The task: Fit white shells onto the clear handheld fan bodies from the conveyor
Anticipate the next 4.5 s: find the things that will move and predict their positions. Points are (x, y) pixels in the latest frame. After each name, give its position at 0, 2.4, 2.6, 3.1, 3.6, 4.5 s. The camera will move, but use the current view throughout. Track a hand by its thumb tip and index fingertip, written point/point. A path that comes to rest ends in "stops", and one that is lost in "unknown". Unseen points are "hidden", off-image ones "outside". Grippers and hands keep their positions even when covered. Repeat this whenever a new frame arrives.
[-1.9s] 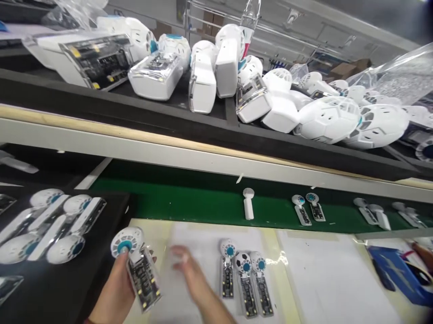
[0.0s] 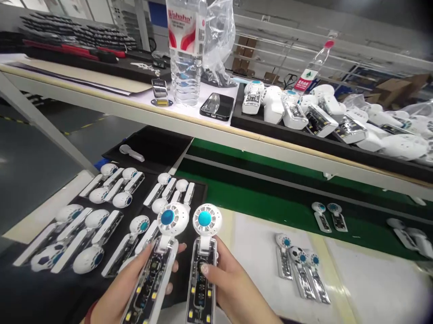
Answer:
white handheld fan with clear body: (157, 265) hidden (158, 243) stops
white handheld fan with clear body: (204, 263) hidden (170, 250) stops
white handheld fan with clear body: (283, 255) (286, 248) (268, 238) (220, 254) (186, 267) (141, 231)
handheld fan with soccer-ball head: (300, 270) (303, 257) (285, 243) (279, 251) (231, 264) (193, 261)
left hand: (159, 243)/(177, 246) (223, 256)/(223, 247) (253, 250)/(247, 241) (210, 226)/(228, 243) (175, 233)/(197, 250) (132, 206)/(154, 204)
right hand: (206, 262)/(203, 229) (288, 261)/(291, 258) (273, 257)/(272, 247) (269, 265)/(278, 237) (240, 242)/(220, 258) (196, 252)/(190, 233)

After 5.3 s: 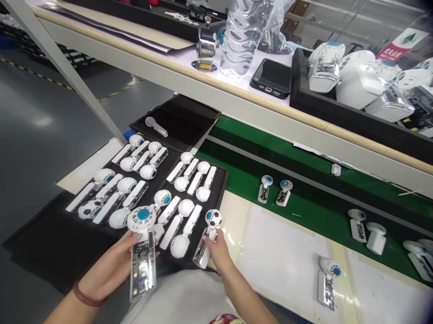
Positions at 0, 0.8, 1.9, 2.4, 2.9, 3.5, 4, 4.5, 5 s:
white handheld fan with clear body: (143, 248) (188, 227) (216, 182) (219, 177) (219, 180) stops
white handheld fan with clear body: (265, 188) (265, 188) (239, 171) (246, 175) (252, 190) (267, 200) (210, 220) (143, 242) (102, 238)
white handheld fan with clear body: (284, 192) (284, 192) (284, 192) (267, 159) (282, 171) (303, 175) (272, 187) (223, 207) (131, 244)
left hand: (144, 235)/(148, 221) (187, 212)/(193, 202) (214, 199)/(218, 192) (225, 180)/(221, 170) (228, 174)/(214, 170) (268, 197)/(256, 188) (199, 201)/(217, 212) (144, 210)/(168, 220) (125, 214)/(139, 221)

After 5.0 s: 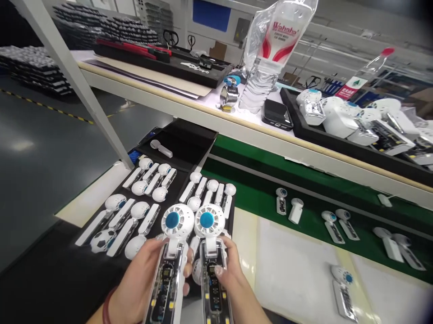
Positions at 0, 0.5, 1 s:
white handheld fan with clear body: (170, 263) (171, 231) (160, 222)
white handheld fan with clear body: (212, 263) (206, 229) (182, 184)
left hand: (173, 239)/(188, 243) (171, 218)/(176, 200) (157, 229)/(157, 214)
right hand: (221, 260)/(218, 238) (216, 218)/(210, 210) (178, 187)/(188, 181)

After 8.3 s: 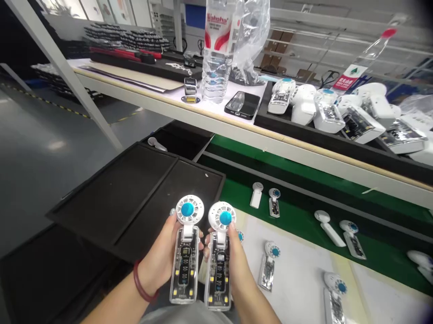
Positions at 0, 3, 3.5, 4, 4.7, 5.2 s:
white handheld fan with clear body: (186, 249) (173, 169) stops
white handheld fan with clear body: (219, 255) (181, 176) stops
white handheld fan with clear body: hidden (206, 222) (186, 222) (173, 228) (153, 245) (145, 223)
white handheld fan with clear body: hidden (277, 238) (249, 243) (239, 251) (199, 250) (178, 234)
left hand: (182, 210)/(202, 231) (208, 202)/(209, 199) (176, 212)/(190, 210) (162, 196)/(181, 209) (158, 206)/(172, 226) (149, 211)/(155, 203)
right hand: (231, 220)/(211, 229) (283, 251)/(265, 222) (251, 238)/(244, 232) (251, 232)/(230, 235) (212, 226)/(190, 237) (179, 219)/(176, 211)

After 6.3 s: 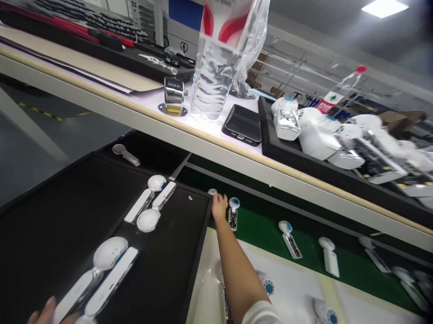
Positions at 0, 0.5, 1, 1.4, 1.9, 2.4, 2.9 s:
white handheld fan with clear body: (214, 195) (214, 202) (219, 231) (182, 317) outside outside outside
white handheld fan with clear body: (233, 213) (228, 206) (240, 229) (247, 321) outside outside outside
right hand: (215, 197)/(221, 195) (212, 213)/(220, 213) (226, 260)/(226, 251) outside unknown

